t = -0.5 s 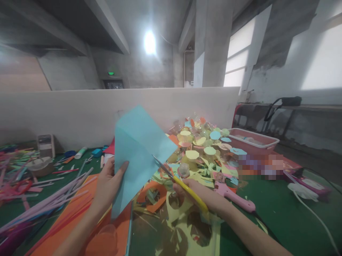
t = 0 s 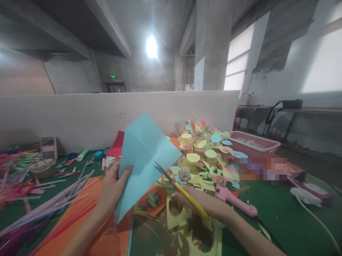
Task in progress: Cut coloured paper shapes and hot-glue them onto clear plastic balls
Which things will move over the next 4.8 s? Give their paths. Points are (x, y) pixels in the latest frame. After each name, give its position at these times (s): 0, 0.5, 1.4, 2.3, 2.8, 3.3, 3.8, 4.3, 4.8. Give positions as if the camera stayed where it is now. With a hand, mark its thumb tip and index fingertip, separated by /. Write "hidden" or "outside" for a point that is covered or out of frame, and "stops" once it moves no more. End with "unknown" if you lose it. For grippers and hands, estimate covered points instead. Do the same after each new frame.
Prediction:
large light blue paper sheet: (144, 160) (146, 161) (151, 165) (156, 174) (157, 183) (158, 185) (159, 189) (161, 192) (162, 196)
scissors with yellow and red handles: (183, 192) (182, 191) (182, 194) (180, 188) (181, 187) (181, 186) (181, 185) stops
left hand: (131, 165)/(129, 162) (133, 166)/(132, 165) (139, 170)/(137, 168) (145, 175)/(144, 172) (150, 181)/(149, 178) (152, 183)/(151, 186) (153, 186)/(155, 185) (156, 189)/(159, 190) (157, 191)/(161, 191)
right hand: (173, 195)/(183, 205) (173, 192)/(183, 202) (169, 191)/(178, 201) (170, 187)/(175, 204) (169, 188)/(169, 195) (168, 186)/(169, 196) (170, 182)/(173, 198) (170, 180)/(175, 198) (170, 178)/(178, 197)

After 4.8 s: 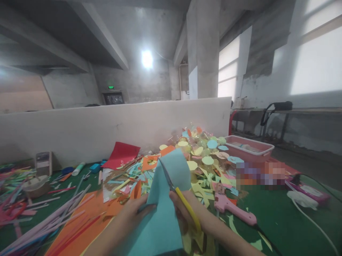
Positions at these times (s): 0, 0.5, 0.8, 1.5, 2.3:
large light blue paper sheet: (160, 210) (143, 200) (139, 192) (152, 196) (159, 196)
left hand: (155, 205)/(160, 204) (143, 187)/(143, 185) (139, 183)/(136, 181) (149, 188)/(137, 172) (156, 206)/(150, 179)
right hand: (168, 191)/(177, 210) (168, 189)/(178, 204) (168, 190)/(177, 201) (166, 197)/(173, 200) (165, 200)/(169, 198)

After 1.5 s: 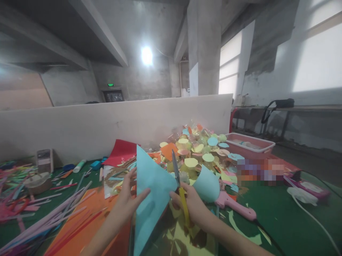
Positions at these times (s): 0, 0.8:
left hand: (149, 185)/(137, 168) (156, 202)/(150, 176)

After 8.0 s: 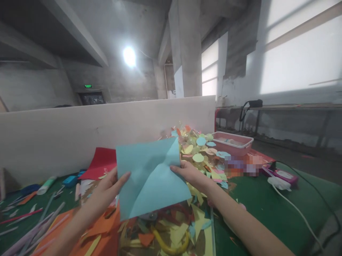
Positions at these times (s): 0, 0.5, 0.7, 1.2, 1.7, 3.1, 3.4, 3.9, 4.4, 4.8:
large light blue paper sheet: (152, 176) (150, 181) (148, 171) (149, 183) (150, 200) (151, 163) (147, 162) (152, 167) (153, 170) (154, 171)
left hand: (131, 171)/(133, 167) (132, 175)/(133, 178) (131, 170)/(133, 172) (134, 176)/(134, 180) (129, 189)/(129, 188) (126, 170)/(130, 170) (127, 167)/(124, 172) (131, 172)/(127, 179) (130, 170)/(133, 167) (133, 172)/(134, 171)
right hand: (170, 165)/(167, 172) (170, 163)/(166, 163) (168, 167)/(167, 169) (168, 167)/(165, 169) (170, 178)/(168, 181) (173, 162)/(167, 165) (176, 155)/(164, 153) (172, 160)/(171, 160) (175, 157)/(174, 166) (176, 155)/(178, 167)

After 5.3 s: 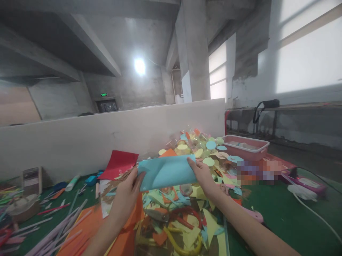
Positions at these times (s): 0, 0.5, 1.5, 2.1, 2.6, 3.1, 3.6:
large light blue paper sheet: (167, 172) (168, 172) (165, 171) (176, 169) (171, 167) (152, 161) hidden
left hand: (144, 174)/(142, 178) (144, 174)/(140, 182) (140, 171)/(137, 178) (151, 173)/(148, 182) (148, 174)/(147, 182) (134, 166)/(133, 173) unknown
right hand: (188, 157)/(193, 171) (188, 157)/(200, 170) (189, 155)/(195, 169) (148, 205)/(152, 208) (163, 183)/(171, 199) (190, 156)/(194, 168) (234, 165)/(235, 154)

